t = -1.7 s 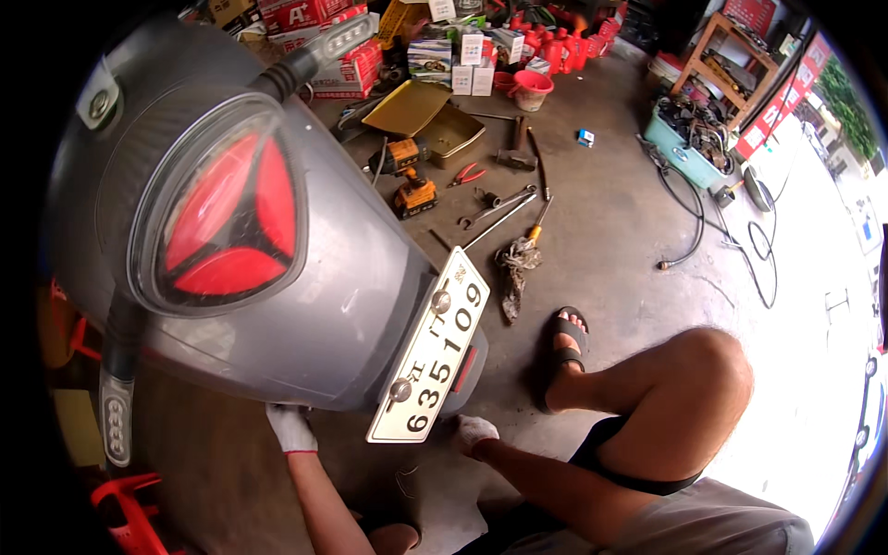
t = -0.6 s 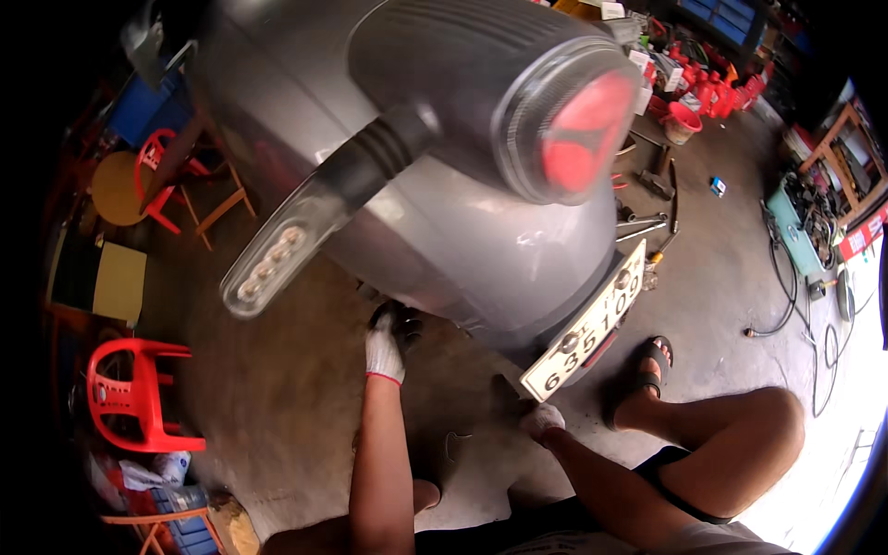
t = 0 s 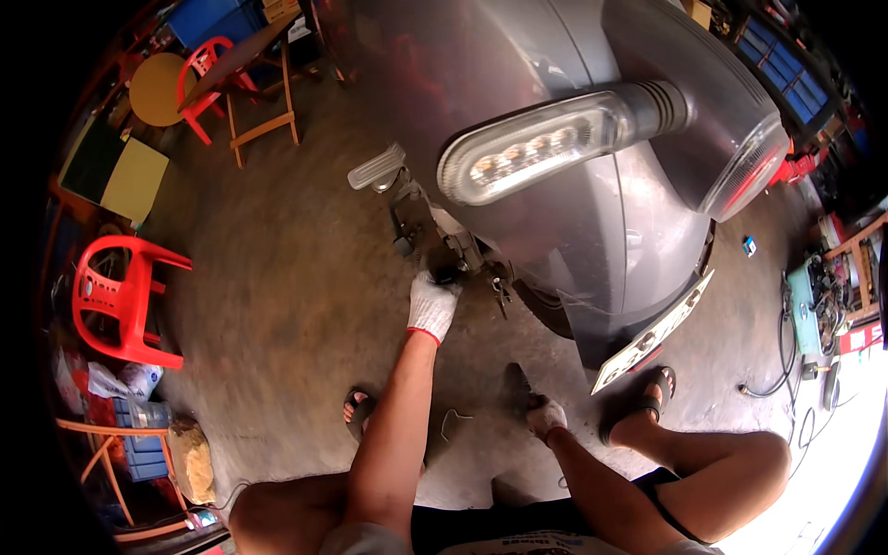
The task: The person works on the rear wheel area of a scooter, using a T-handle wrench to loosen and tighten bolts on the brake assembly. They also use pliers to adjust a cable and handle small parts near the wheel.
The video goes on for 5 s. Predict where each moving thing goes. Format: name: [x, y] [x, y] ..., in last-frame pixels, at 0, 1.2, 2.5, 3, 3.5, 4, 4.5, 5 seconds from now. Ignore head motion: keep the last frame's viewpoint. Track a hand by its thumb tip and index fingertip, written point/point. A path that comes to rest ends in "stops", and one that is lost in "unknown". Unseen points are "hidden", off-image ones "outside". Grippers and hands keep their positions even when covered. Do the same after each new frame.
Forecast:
left hand: [459, 269]/[458, 260] [458, 268]/[464, 267] [475, 246]/[485, 240] [475, 229]/[481, 225] [473, 227]/[480, 222] [482, 226]/[488, 219] [489, 227]/[490, 221] [487, 233]/[492, 221]
right hand: [532, 407]/[531, 397] [530, 407]/[529, 400] [510, 298]/[502, 304] [500, 295]/[499, 296] [496, 296]/[499, 292] [501, 289]/[503, 287] [495, 295]/[500, 291] [511, 297]/[507, 285]

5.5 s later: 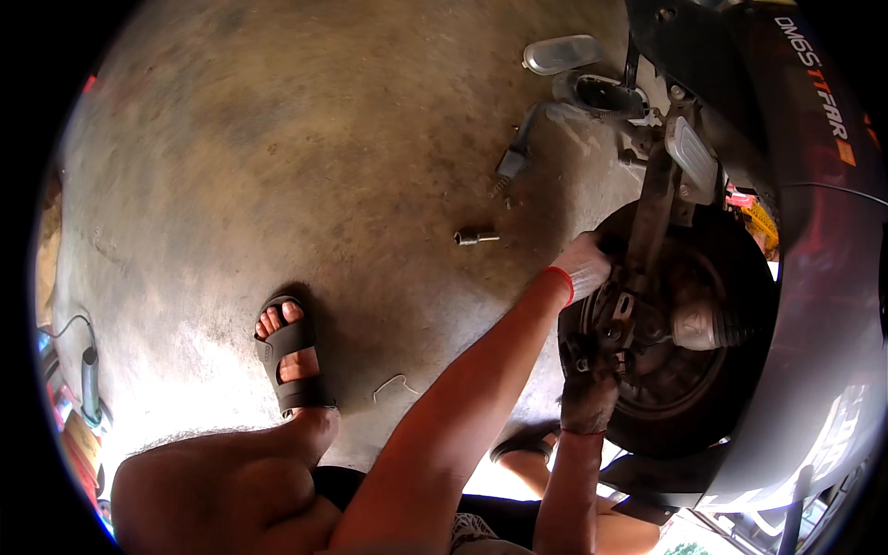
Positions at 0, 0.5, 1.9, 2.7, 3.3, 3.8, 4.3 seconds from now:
left hand: [610, 257]/[617, 251] [592, 271]/[596, 267] [485, 169]/[522, 156] [445, 146]/[474, 126] [441, 153]/[469, 157] [413, 119]/[425, 116] [424, 144]/[447, 124]
right hand: [600, 352]/[605, 329] [595, 347]/[601, 323] [460, 359]/[467, 354] [463, 357]/[472, 353] [464, 356]/[475, 351] stops

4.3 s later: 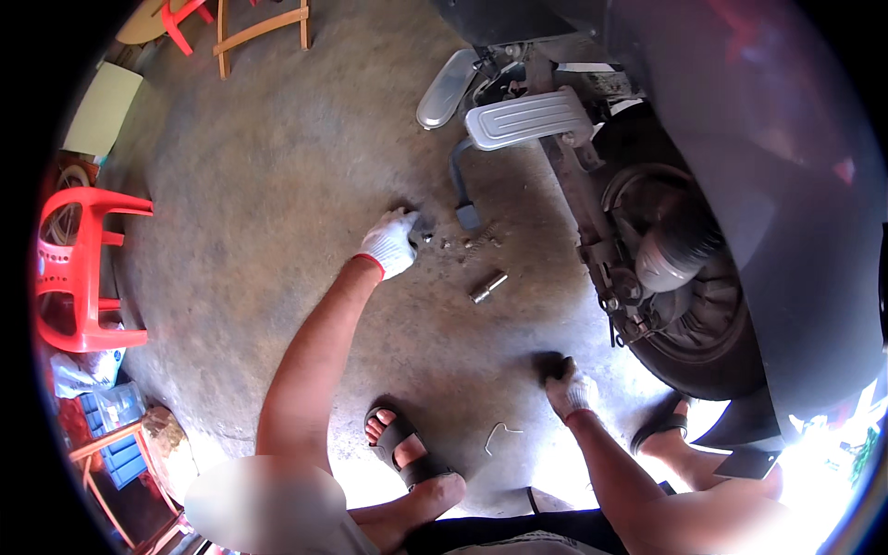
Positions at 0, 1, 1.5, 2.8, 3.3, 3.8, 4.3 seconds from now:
T-handle socket wrench: hidden hidden [762, 348] [683, 348] [736, 435] [540, 435] [511, 406]
left hand: [410, 242]/[415, 215] [548, 287]/[525, 287] [533, 309]/[522, 303] [501, 342]/[482, 334] [475, 291]/[463, 274] [448, 289]/[453, 294] [460, 286]/[472, 293]
right hand: [552, 377]/[565, 362] [596, 426]/[593, 413] [766, 415]/[762, 407] [640, 382]/[645, 371] [726, 442]/[722, 426] [570, 487]/[564, 467] [560, 450]/[553, 453]

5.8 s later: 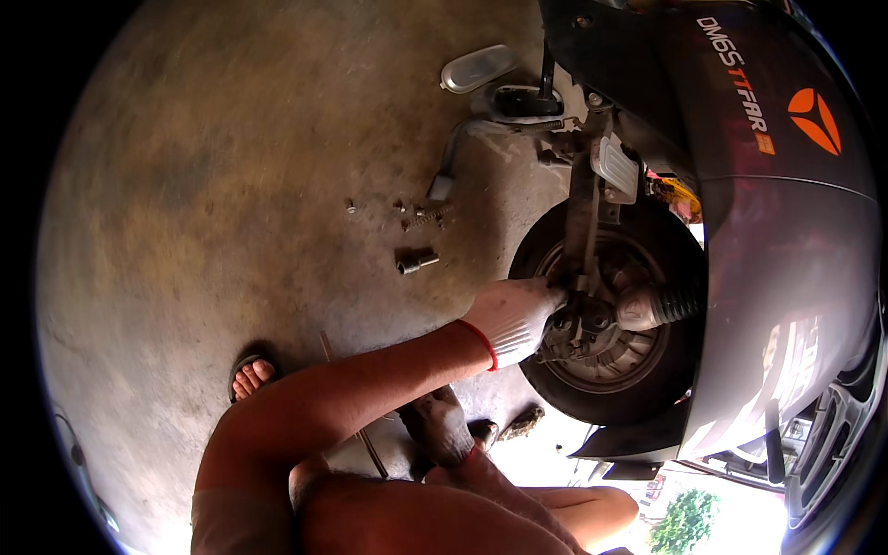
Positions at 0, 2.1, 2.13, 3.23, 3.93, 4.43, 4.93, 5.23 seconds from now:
T-handle socket wrench: [364, 438] [448, 302] [450, 303] stops
left hand: [541, 313]/[554, 303] [311, 306]/[340, 279] [310, 306]/[335, 278] [275, 374]/[292, 354] [285, 285]/[320, 320] [319, 309]/[323, 297] stops
right hand: [397, 399]/[396, 379] [409, 303]/[374, 292] [401, 299]/[369, 290] [418, 298]/[389, 299] [430, 297]/[402, 294] [461, 400]/[457, 396] [543, 391]/[529, 402] [546, 395]/[537, 400]

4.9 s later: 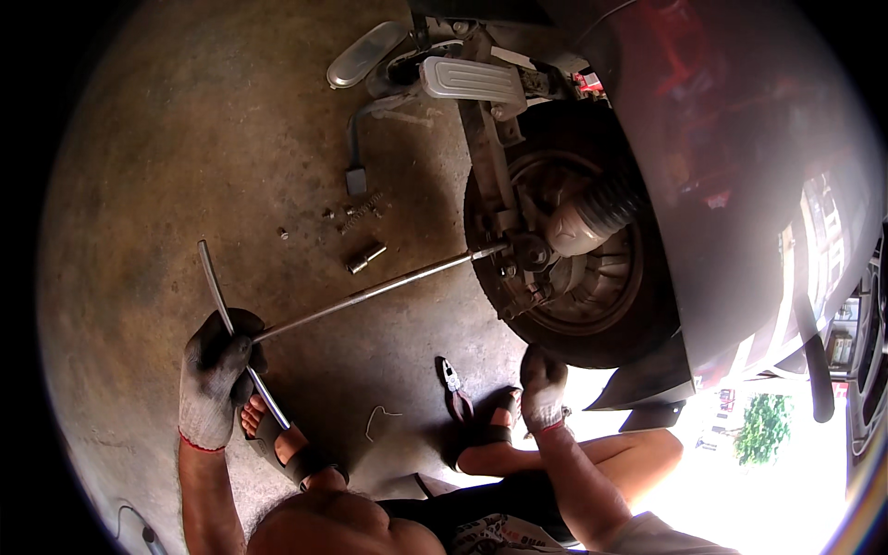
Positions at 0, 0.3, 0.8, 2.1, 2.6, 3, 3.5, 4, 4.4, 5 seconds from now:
right hand: [539, 347]/[529, 362] [547, 349]/[539, 358] [540, 349]/[531, 356] [548, 350]/[542, 355] [553, 345]/[545, 355] [547, 344]/[541, 347] [551, 344]/[546, 349] [550, 345]/[544, 347] [531, 351]/[524, 360] [322, 317]/[297, 316]

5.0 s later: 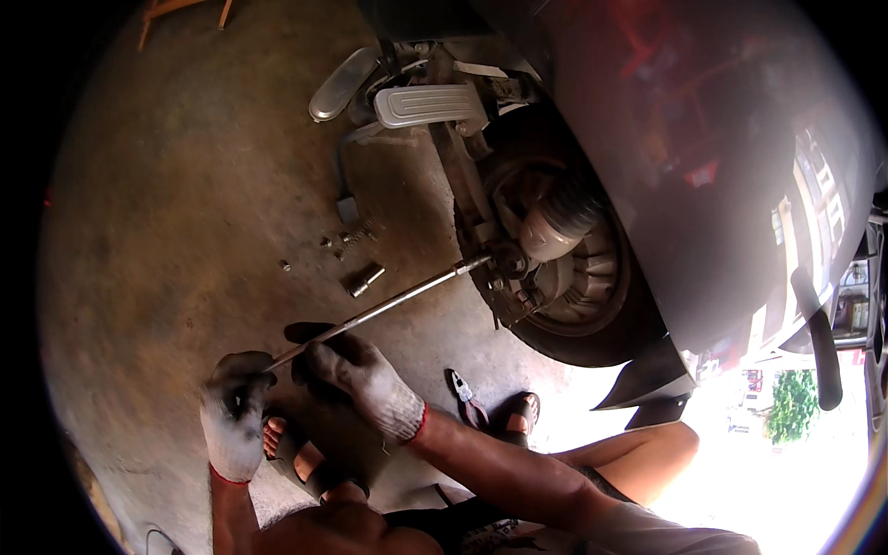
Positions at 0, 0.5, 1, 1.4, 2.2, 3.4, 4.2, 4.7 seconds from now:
T-handle socket wrench: [377, 309] [361, 319] [363, 323] stops
left hand: [257, 379]/[257, 363] [255, 386]/[260, 361] [263, 395]/[256, 377] [231, 373]/[268, 381] [237, 357]/[274, 371] [299, 387]/[298, 397] [286, 387]/[289, 395] [286, 387]/[285, 390]
right hand: [317, 342]/[298, 343] [320, 327]/[300, 338] [326, 328]/[307, 341] [327, 325]/[308, 340] [338, 322]/[318, 336] [346, 328]/[330, 341] [335, 330]/[318, 345] [334, 331]/[314, 344]

